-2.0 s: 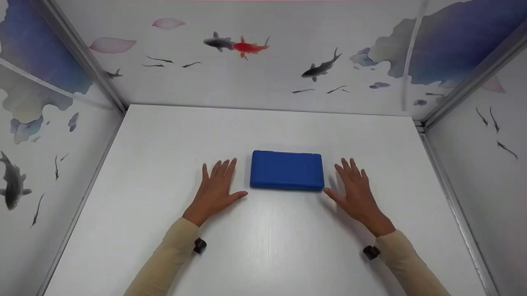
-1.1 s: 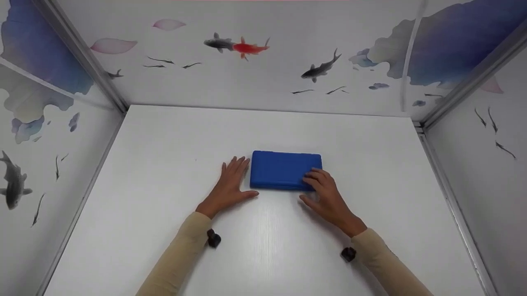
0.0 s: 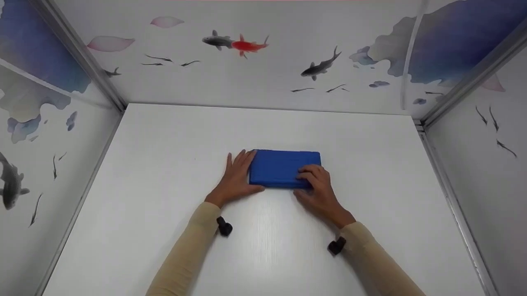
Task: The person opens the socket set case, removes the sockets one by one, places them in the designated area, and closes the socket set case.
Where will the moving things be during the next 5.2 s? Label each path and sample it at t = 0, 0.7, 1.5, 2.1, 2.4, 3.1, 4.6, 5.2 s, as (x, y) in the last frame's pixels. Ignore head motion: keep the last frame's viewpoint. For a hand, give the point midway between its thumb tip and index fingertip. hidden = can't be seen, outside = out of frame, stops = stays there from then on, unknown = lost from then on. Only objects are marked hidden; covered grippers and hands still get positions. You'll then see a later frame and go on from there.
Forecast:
right hand: (299, 185) (298, 191) (290, 187) (292, 184) (293, 187) (295, 190) (341, 174) (333, 166)

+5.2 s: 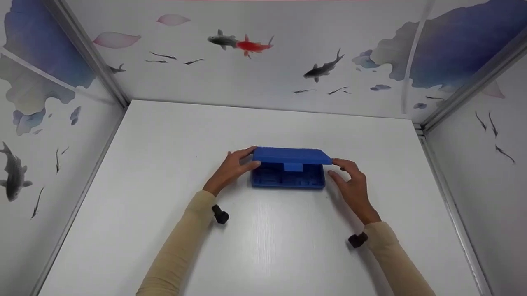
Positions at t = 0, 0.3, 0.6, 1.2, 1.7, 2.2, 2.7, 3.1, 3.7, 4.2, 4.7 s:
left hand: (262, 155) (262, 156) (262, 156) (261, 171) (260, 174) stops
right hand: (334, 167) (332, 165) (332, 162) (331, 163) (333, 154) (332, 149) (330, 147) (326, 142) (321, 143) (322, 142) (317, 143)

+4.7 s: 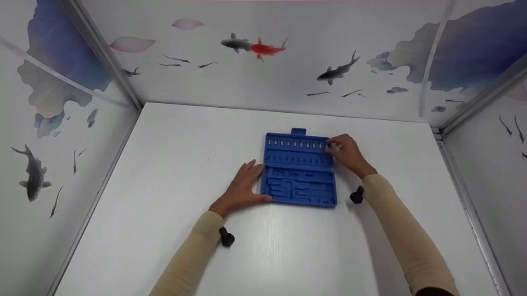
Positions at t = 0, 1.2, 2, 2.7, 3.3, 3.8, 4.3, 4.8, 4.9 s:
small metal bit socket: (327, 146) (326, 145) (326, 145) (342, 150) (354, 165) (353, 168) hidden hidden hidden
right hand: (330, 147) (328, 145) (328, 146) (345, 149) (355, 168) (356, 171) (355, 168) (337, 154) (334, 152)

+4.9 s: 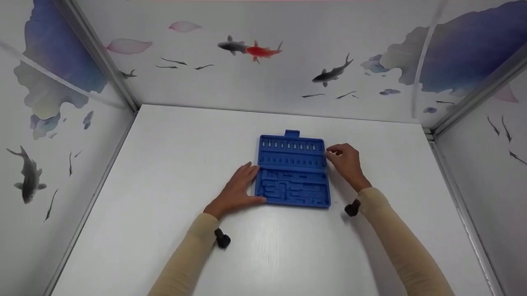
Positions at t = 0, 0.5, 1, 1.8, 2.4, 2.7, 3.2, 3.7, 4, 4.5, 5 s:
small metal bit socket: (314, 147) (314, 147) (313, 146) (316, 139) (342, 151) (353, 163) (359, 168) (354, 171) stops
right hand: (329, 153) (319, 147) (317, 146) (319, 142) (345, 150) (356, 161) (360, 170) (359, 169) (356, 163) (330, 154) (313, 147)

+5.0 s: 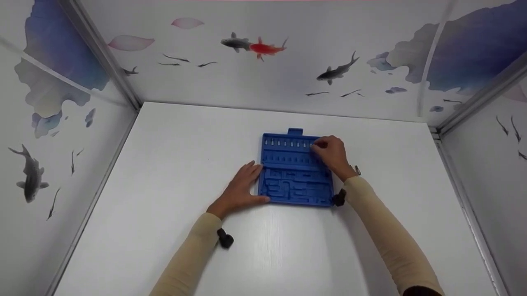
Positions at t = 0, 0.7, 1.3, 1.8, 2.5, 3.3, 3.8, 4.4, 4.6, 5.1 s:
small metal bit socket: (311, 146) (310, 143) (310, 143) (313, 139) (344, 149) (365, 170) stops
right hand: (317, 146) (316, 143) (317, 146) (317, 140) (349, 148) (367, 171) (365, 170) (351, 159) (337, 157) (314, 148)

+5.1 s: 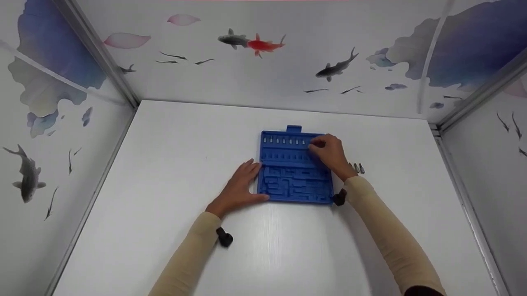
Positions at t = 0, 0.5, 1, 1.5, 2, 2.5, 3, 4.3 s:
small metal bit socket: (304, 142) (302, 141) (303, 141) (303, 141) (318, 133) (347, 157) (356, 176) hidden
right hand: (313, 145) (306, 142) (306, 141) (307, 141) (320, 137) (349, 158) (358, 179) (330, 158)

